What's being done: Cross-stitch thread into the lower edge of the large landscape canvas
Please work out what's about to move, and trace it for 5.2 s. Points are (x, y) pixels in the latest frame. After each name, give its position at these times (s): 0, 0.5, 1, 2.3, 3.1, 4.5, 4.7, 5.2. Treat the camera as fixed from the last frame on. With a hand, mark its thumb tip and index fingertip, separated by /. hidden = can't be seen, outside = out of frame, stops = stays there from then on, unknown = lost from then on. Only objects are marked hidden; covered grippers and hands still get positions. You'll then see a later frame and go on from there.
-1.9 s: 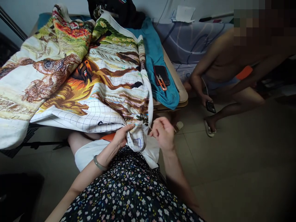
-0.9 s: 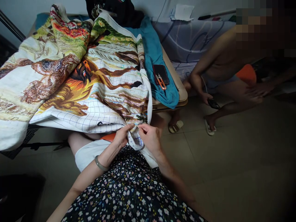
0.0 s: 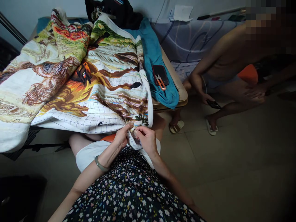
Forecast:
embroidery needle with thread: (135, 128) (134, 128) (135, 125) (176, 118) (138, 127) (136, 130) (135, 129) (147, 122)
right hand: (136, 130)/(135, 131) (136, 129)/(134, 129) (136, 126)/(135, 122) (175, 118)/(174, 120) (141, 129)/(137, 128) (138, 130)/(136, 132) (138, 128)/(138, 130) (154, 116)/(152, 119)

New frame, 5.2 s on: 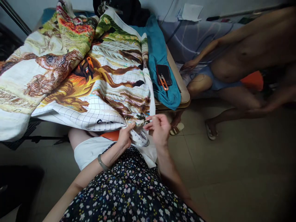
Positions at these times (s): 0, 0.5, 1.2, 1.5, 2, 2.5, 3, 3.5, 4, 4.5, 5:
embroidery needle with thread: (147, 121) (146, 126) (139, 126) (136, 127) (135, 128) (135, 127) (135, 127) (136, 122) (158, 119) (143, 125) (138, 126)
right hand: (154, 115)/(152, 119) (146, 124)/(145, 127) (141, 128)/(137, 127) (138, 128)/(136, 129) (137, 129)/(136, 130) (138, 128)/(136, 129) (137, 127)/(136, 129) (137, 125)/(136, 121) (166, 114)/(165, 118) (143, 126)/(142, 127) (141, 128)/(136, 126)

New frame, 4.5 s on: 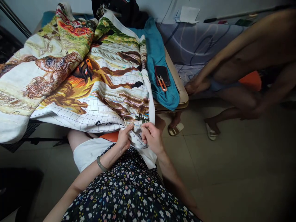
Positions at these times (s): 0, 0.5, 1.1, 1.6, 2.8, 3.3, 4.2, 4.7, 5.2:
embroidery needle with thread: (142, 126) (137, 126) (136, 128) (134, 128) (136, 126) (142, 124) (138, 126) stops
right hand: (142, 127)/(141, 128) (140, 129)/(135, 127) (137, 130)/(136, 130) (137, 129)/(135, 130) (137, 127)/(139, 125) (145, 120)/(145, 123) (140, 129)/(136, 128) stops

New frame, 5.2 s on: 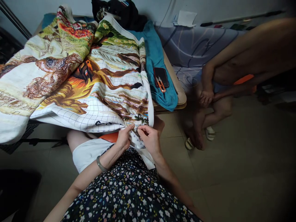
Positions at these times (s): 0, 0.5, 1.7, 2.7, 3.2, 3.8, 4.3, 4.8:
embroidery needle with thread: (137, 127) (135, 128) (136, 127) (177, 112) (139, 127) stops
right hand: (138, 129)/(137, 129) (138, 129)/(136, 130) (137, 129)/(136, 130) (180, 109)/(174, 114) (140, 130)/(137, 128) stops

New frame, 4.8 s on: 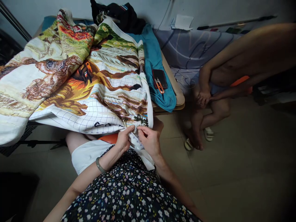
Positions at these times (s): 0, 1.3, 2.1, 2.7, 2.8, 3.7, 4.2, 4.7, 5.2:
embroidery needle with thread: (137, 127) (135, 129) (136, 124) (170, 114) (164, 118) (138, 127) stops
right hand: (139, 130)/(135, 128) (137, 130)/(135, 132) (136, 125)/(134, 123) (172, 113)/(169, 118) (162, 117)/(161, 122) (141, 130)/(136, 128) (138, 130)/(136, 131) stops

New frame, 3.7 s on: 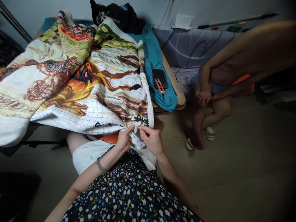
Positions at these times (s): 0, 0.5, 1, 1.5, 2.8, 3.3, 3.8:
embroidery needle with thread: (138, 127) (138, 127) (137, 128) (136, 128) (179, 119) (139, 127) (139, 127)
right hand: (141, 130)/(136, 128) (139, 130)/(136, 131) (138, 131)/(136, 132) (137, 130)/(136, 132) (174, 120)/(172, 122) (141, 130)/(137, 128) (142, 129)/(137, 128)

